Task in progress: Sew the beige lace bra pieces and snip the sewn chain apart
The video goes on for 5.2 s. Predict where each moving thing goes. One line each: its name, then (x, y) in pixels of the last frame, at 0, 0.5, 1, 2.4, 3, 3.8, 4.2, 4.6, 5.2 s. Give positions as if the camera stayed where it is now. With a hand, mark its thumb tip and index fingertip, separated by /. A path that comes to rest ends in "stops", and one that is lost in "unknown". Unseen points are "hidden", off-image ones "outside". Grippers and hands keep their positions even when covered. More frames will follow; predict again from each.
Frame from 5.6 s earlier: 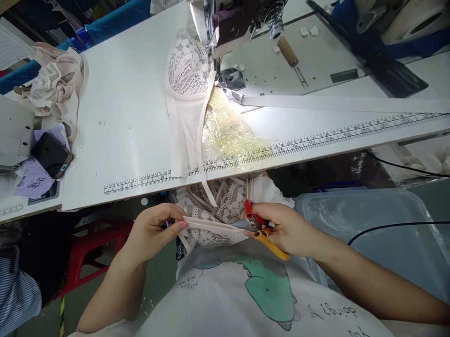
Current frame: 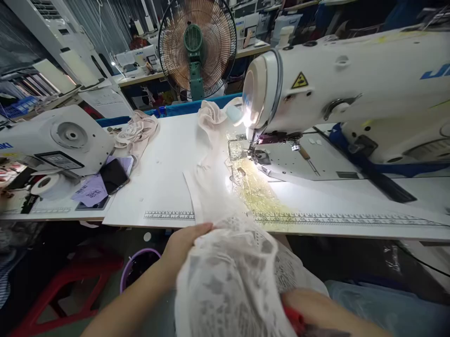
red and yellow scissors: hidden (272, 283) outside (220, 244) (215, 244) (275, 271) (250, 295) (243, 291) (267, 284)
beige lace bra: hidden (208, 283) (178, 315) (225, 284) (225, 285) (217, 276) (214, 282) (210, 285) (231, 303)
beige lace bra: hidden (232, 141) (225, 148) (226, 171) stops

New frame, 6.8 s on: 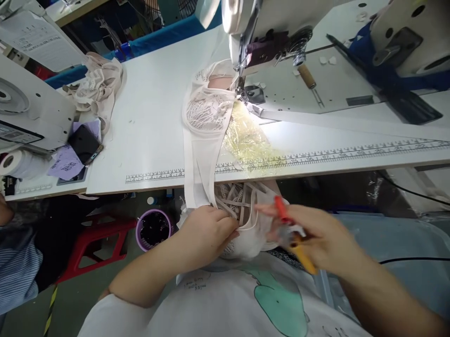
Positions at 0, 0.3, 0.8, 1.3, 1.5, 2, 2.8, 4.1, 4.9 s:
red and yellow scissors: (292, 238) (262, 235) (283, 247) (311, 221) (300, 212) (312, 209) (288, 219) (309, 237) (292, 252)
beige lace bra: (246, 239) (239, 248) (230, 244) (263, 244) (270, 249) (263, 250) (250, 241) (240, 237) (220, 244)
left hand: (237, 230)/(235, 234) (226, 236)/(233, 235) (204, 224)/(213, 223) (255, 225)/(267, 195) (264, 224)/(281, 193) (278, 220)/(248, 233) (267, 211)/(235, 218) (236, 209)/(240, 214) (174, 225)/(181, 227)
right hand: (281, 236)/(277, 229) (256, 239)/(267, 241) (262, 242)/(282, 246) (283, 229)/(280, 222) (268, 227)/(273, 220) (269, 219)/(275, 216) (304, 240)/(292, 233) (277, 248)/(272, 225) (294, 248)/(290, 255)

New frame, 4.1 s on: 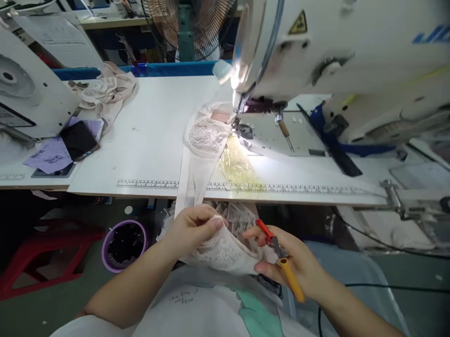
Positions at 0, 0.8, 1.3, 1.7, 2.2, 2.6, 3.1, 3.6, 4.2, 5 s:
red and yellow scissors: (281, 255) (265, 271) (297, 269) (340, 309) (223, 294) (221, 282) (231, 271) (230, 253) (222, 272) (238, 273)
beige lace bra: (224, 251) (203, 259) (200, 262) (209, 296) (192, 283) (192, 273) (193, 267) (199, 256) (191, 257) (196, 266)
left hand: (224, 224)/(226, 229) (161, 234)/(167, 237) (143, 248)/(147, 245) (139, 287)/(149, 280) (177, 267)/(189, 274) (176, 267)/(192, 269) (166, 267)/(180, 267) (164, 254)/(190, 252) (172, 251)/(172, 256) (173, 269)/(177, 270)
right hand: (254, 264)/(252, 242) (267, 267)/(264, 274) (270, 265)/(272, 261) (298, 291)/(297, 289) (218, 272)/(216, 260) (221, 260)/(209, 257) (219, 277)/(219, 270) (222, 265)/(226, 262) (229, 265)/(231, 262) (244, 271)/(243, 272)

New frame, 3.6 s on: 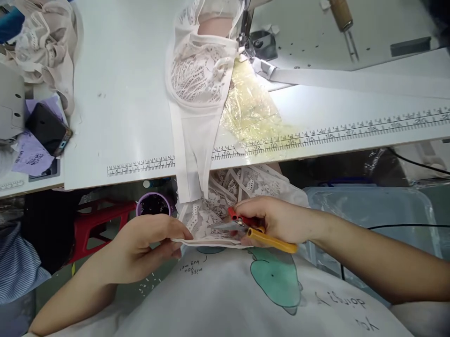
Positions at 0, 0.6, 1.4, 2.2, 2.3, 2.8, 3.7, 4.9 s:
red and yellow scissors: (250, 229) (242, 249) (261, 241) (248, 231) (247, 235) (281, 263) (279, 241) (254, 224)
beige lace bra: (213, 241) (204, 241) (213, 242) (215, 222) (215, 226) (217, 252) (219, 237) (236, 246)
left hand: (173, 245)/(199, 244) (181, 241)/(181, 248) (189, 250)/(192, 253) (188, 242)/(199, 246) (186, 246)/(198, 250) (174, 258)/(186, 261) (173, 234)/(184, 234) (242, 233)/(238, 218)
right hand: (241, 244)/(246, 239) (250, 239)/(252, 241) (267, 238)/(267, 243) (248, 218)/(241, 223) (246, 220)/(239, 226) (255, 243)/(254, 249) (272, 213)/(255, 220) (245, 221)/(269, 225)

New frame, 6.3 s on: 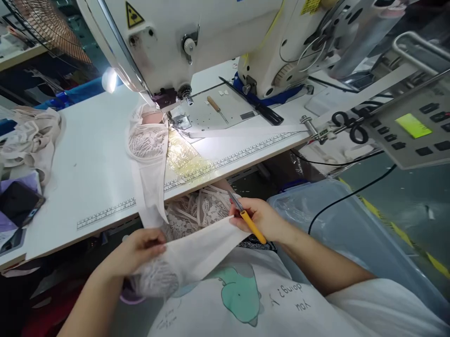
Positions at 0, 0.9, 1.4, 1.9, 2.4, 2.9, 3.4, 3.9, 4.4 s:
red and yellow scissors: (244, 214) (239, 206) (237, 205) (241, 213) (240, 215) (240, 216) (241, 217) (247, 208) (244, 213)
beige lace bra: (188, 257) (221, 225) (223, 219) (219, 214) (217, 214) (217, 216) (218, 219) (218, 215) (217, 227)
left hand: (167, 251)/(164, 260) (222, 212)/(221, 218) (223, 207)/(220, 212) (211, 203)/(209, 207) (206, 202)/(206, 206) (207, 203)/(206, 207) (210, 204)/(207, 210) (210, 203)/(207, 209) (208, 206)/(204, 212)
right hand: (229, 223)/(236, 222) (224, 213)/(230, 210) (224, 209)/(231, 208) (234, 231)/(241, 212) (233, 231)/(244, 217) (232, 227)/(246, 222) (232, 234)/(245, 222) (233, 215)/(252, 214) (232, 217)/(240, 217)

